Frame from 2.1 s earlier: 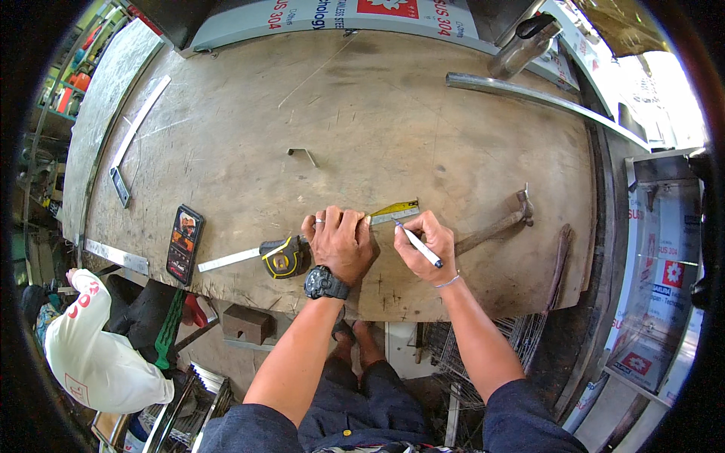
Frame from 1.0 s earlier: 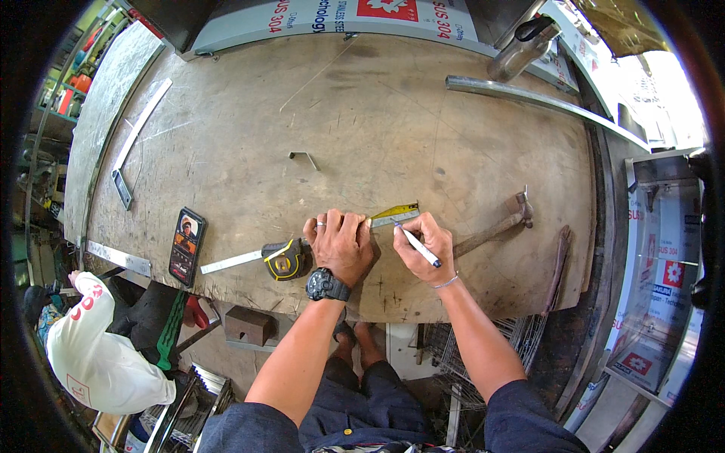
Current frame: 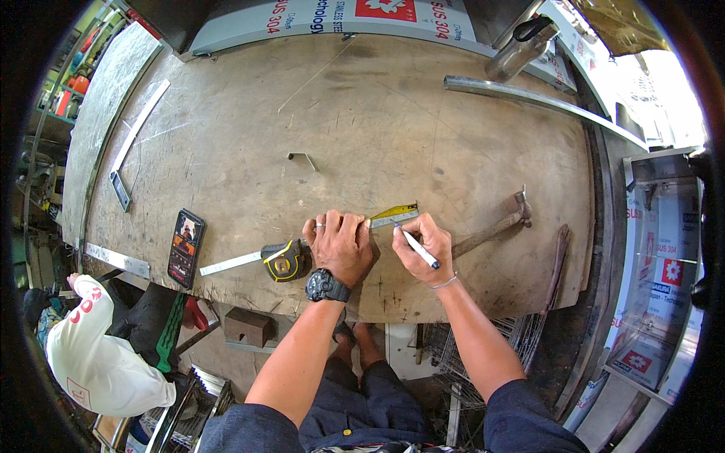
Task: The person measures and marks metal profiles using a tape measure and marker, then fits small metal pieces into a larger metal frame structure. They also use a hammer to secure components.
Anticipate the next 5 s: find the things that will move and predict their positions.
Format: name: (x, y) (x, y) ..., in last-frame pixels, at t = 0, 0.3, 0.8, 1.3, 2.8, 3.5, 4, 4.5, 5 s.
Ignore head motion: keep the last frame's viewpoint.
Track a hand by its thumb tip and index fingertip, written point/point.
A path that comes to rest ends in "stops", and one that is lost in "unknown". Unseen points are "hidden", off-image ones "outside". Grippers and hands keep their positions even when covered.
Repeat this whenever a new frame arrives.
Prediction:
white marker pen: (418, 247) (425, 250) (438, 237) (435, 239) (414, 245) (434, 235) (427, 226) stops
right hand: (396, 232)/(409, 231) (402, 230)/(414, 233) (432, 212)/(441, 206) (425, 216)/(434, 210) (394, 229)/(407, 231) (428, 212)/(437, 206) stops

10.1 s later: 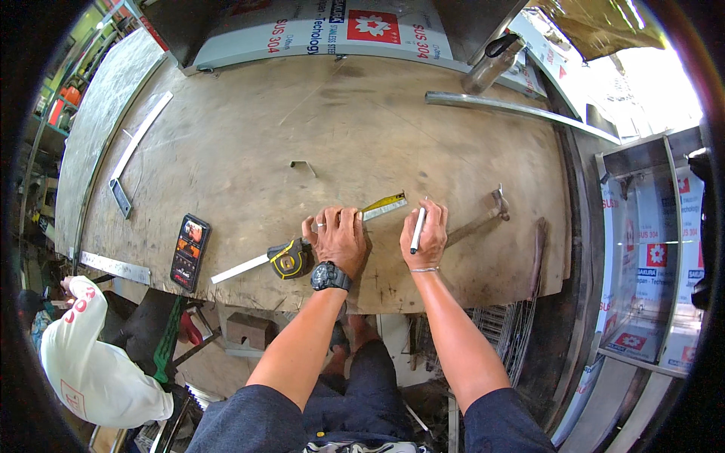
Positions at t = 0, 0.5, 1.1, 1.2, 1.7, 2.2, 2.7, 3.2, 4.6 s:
white marker pen: (418, 228) (419, 229) (423, 232) (423, 232) (428, 227) (456, 251) (438, 265) (433, 243) (392, 285)
long flat metal strip: (369, 214) (366, 227) (359, 226) (358, 228) (329, 241) (316, 245) (316, 245) (316, 245) (310, 245)
small bent metal bracket: (302, 163) (302, 163) (302, 163) (302, 163) (302, 163) (302, 163) (302, 163) (310, 166) (380, 249)
left hand: (357, 217)/(353, 212) (350, 218)/(347, 214) (336, 225)/(335, 211) (334, 230)/(332, 210) (311, 251)/(316, 222) (313, 261)/(301, 235) (309, 268)/(292, 235) (311, 186)/(301, 160) (373, 242)/(370, 235)
right hand: (416, 213)/(423, 201) (414, 209)/(424, 200) (417, 211)/(427, 204) (419, 211)/(428, 203) (422, 208)/(430, 201) (438, 231)/(442, 224) (438, 249)/(439, 233) (423, 222)/(424, 210) (378, 263)/(393, 251)

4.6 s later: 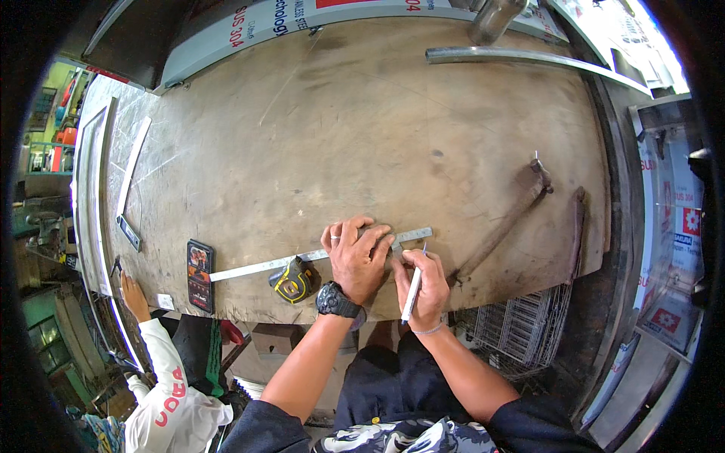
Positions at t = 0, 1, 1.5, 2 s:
white marker pen: (412, 290) (427, 296) (441, 289) (432, 276)
right hand: (396, 264)/(410, 252) (407, 277)/(415, 257) (426, 266)/(431, 251) (416, 262)/(421, 255)

